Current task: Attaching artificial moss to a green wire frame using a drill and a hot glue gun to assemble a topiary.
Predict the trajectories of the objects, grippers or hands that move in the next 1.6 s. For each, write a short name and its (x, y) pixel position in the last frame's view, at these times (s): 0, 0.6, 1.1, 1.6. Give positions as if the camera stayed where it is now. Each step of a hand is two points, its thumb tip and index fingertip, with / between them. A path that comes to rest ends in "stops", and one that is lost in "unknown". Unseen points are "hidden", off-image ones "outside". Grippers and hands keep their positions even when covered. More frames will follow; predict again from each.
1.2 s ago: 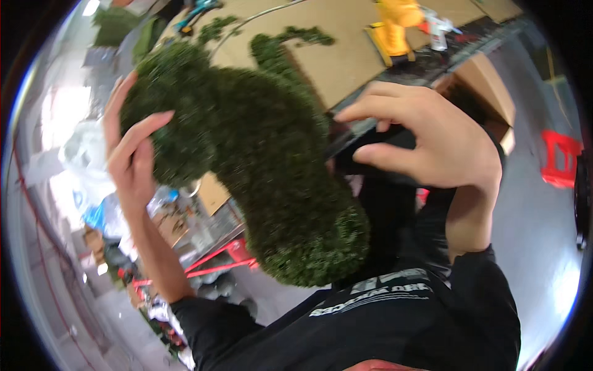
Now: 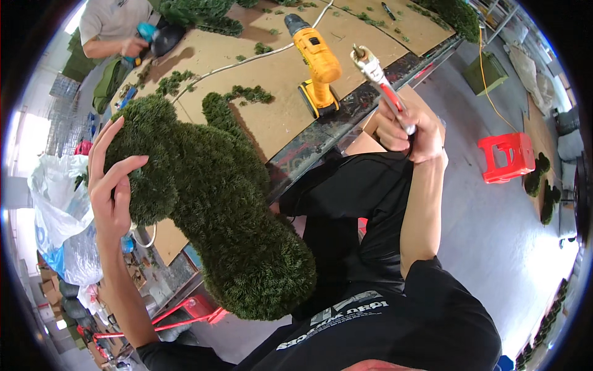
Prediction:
white hot glue gun with red trigger: (380, 82) (241, 147) (222, 153) (209, 154)
moss-covered topiary figure: (215, 199) (201, 212) (196, 218) (195, 221)
right hand: (402, 114)/(399, 119) (268, 199)/(244, 172) (232, 195)/(213, 179) (214, 190)/(209, 183)

